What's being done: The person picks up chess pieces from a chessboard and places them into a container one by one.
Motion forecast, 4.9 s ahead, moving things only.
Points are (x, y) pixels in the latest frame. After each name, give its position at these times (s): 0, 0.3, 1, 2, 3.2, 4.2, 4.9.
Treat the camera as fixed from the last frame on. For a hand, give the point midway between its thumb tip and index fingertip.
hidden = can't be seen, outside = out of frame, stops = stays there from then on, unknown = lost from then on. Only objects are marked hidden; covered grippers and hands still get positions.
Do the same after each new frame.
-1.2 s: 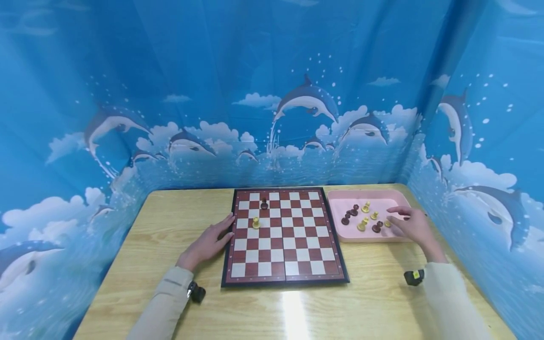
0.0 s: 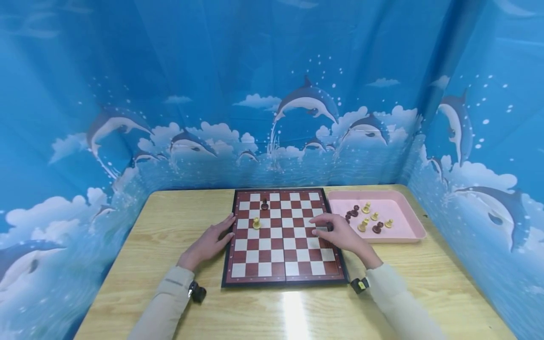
light yellow chess pawn: (256, 223) (256, 223) (256, 223) (256, 223) (254, 222) (263, 226) (272, 228)
right hand: (311, 227) (293, 228) (267, 223) (254, 224) (251, 221) (261, 225) (269, 228)

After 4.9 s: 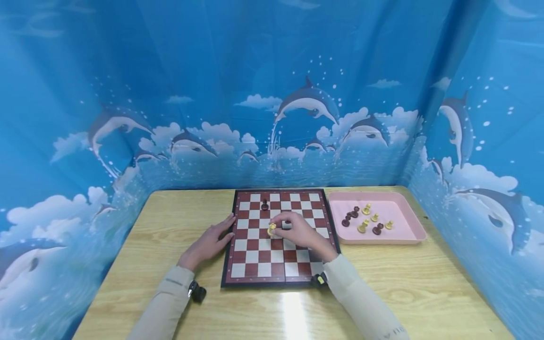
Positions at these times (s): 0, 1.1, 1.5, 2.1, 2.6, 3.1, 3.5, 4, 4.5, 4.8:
light yellow chess pawn: (272, 229) (288, 231) (299, 228) (319, 222) (336, 221) (352, 218) (368, 213) (378, 211) (385, 213) (387, 213)
right hand: (269, 228) (286, 230) (298, 228) (318, 222) (335, 219) (353, 216) (366, 212) (377, 209) (386, 210) (388, 210)

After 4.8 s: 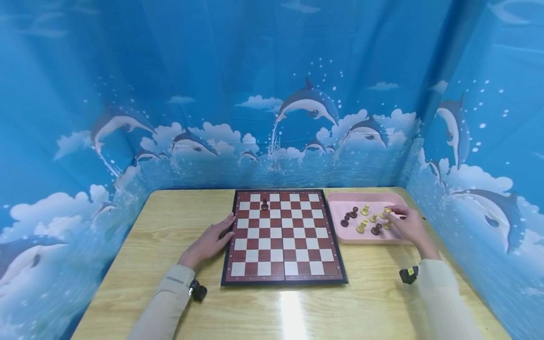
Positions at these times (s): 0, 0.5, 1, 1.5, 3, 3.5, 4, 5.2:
light yellow chess pawn: (386, 213) (386, 214) (385, 216) (383, 218) (369, 201) stops
right hand: (386, 210) (387, 210) (386, 212) (387, 212) (342, 210) (305, 213) (282, 209) (259, 205)

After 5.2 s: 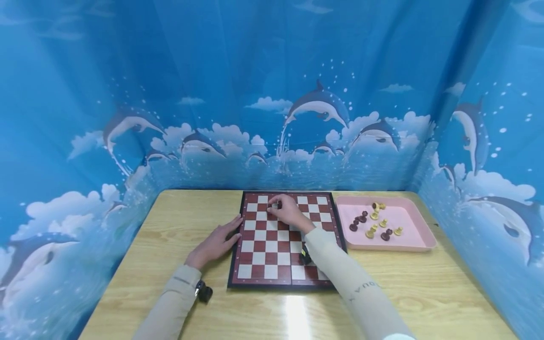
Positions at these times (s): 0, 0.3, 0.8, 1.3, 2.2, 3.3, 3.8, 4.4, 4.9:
dark brown chess pawn: (274, 207) (274, 206) (275, 207) (282, 208) (312, 212) (365, 214) (384, 215) (396, 215) (396, 216)
right hand: (267, 207) (267, 203) (272, 205) (280, 205) (310, 208) (365, 210) (384, 210) (397, 211) (398, 212)

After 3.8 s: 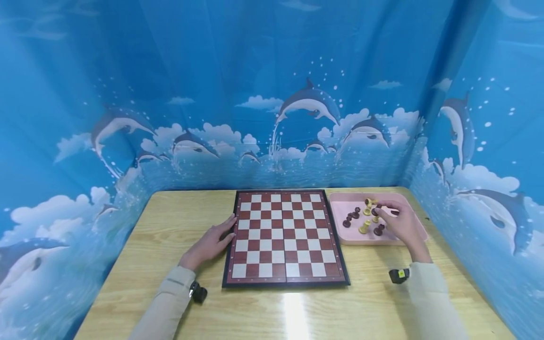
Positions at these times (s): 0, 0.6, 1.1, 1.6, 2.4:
dark brown chess pawn: (376, 211) (388, 211) (388, 212) (387, 214) (386, 217)
right hand: (376, 206) (389, 206) (390, 207) (388, 209) (389, 212)

